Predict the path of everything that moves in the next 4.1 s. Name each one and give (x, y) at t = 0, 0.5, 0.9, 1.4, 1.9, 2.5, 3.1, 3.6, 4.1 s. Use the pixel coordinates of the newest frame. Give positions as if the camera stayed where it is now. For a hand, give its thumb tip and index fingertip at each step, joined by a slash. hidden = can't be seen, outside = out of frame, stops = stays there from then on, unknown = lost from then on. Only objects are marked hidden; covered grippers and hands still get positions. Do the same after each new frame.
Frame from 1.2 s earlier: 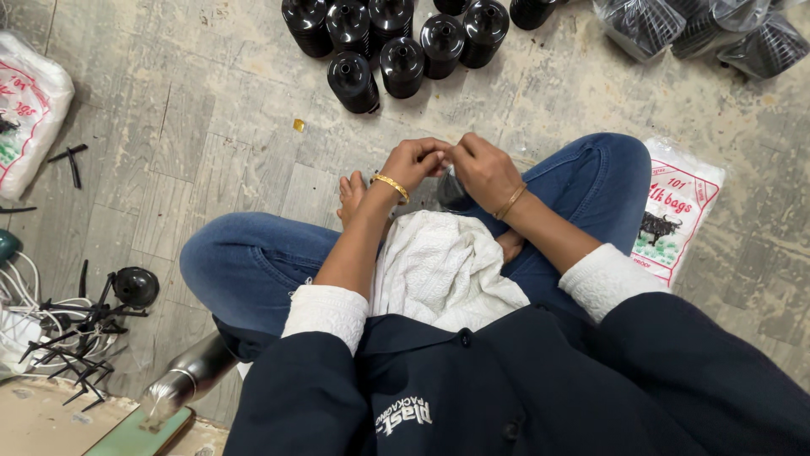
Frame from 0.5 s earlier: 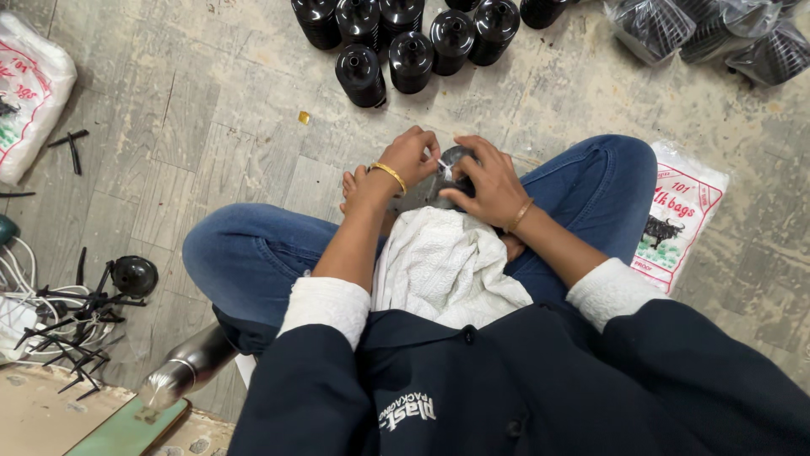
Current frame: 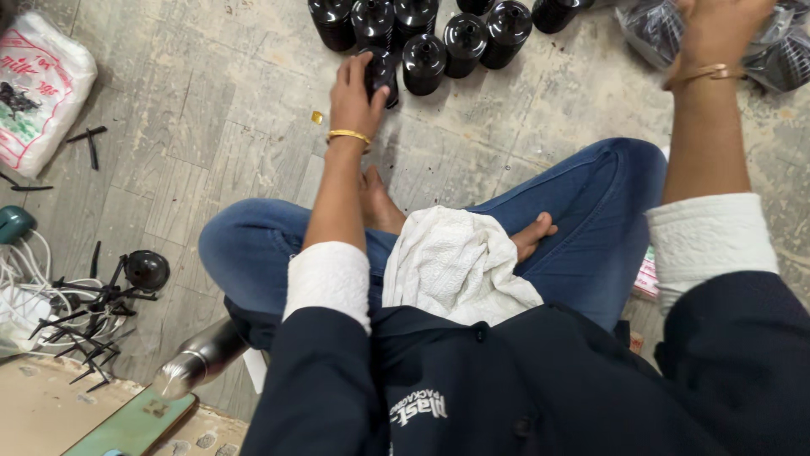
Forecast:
stack of glossy black plastic cups: (378, 76) (435, 123) (436, 121) (438, 128) (453, 129) stops
clear plastic bag: hidden hidden hidden (664, 167) (705, 135) (431, 200) (460, 181) (450, 125) (446, 155)
left hand: (382, 84)/(367, 52) (434, 126)/(428, 104) (432, 123)/(425, 101) (428, 136)/(424, 111) (427, 89)/(420, 66) (456, 158)/(460, 161) (442, 145)/(433, 146) (360, 146)/(355, 139) (377, 156)/(356, 169)
right hand: outside (620, 116)/(614, 109) (666, 192)/(661, 178) (684, 173)/(679, 169) (728, 132)/(738, 129) (431, 240)/(426, 229) (471, 155)/(468, 148) (516, 127)/(503, 126) (501, 136)/(494, 135)

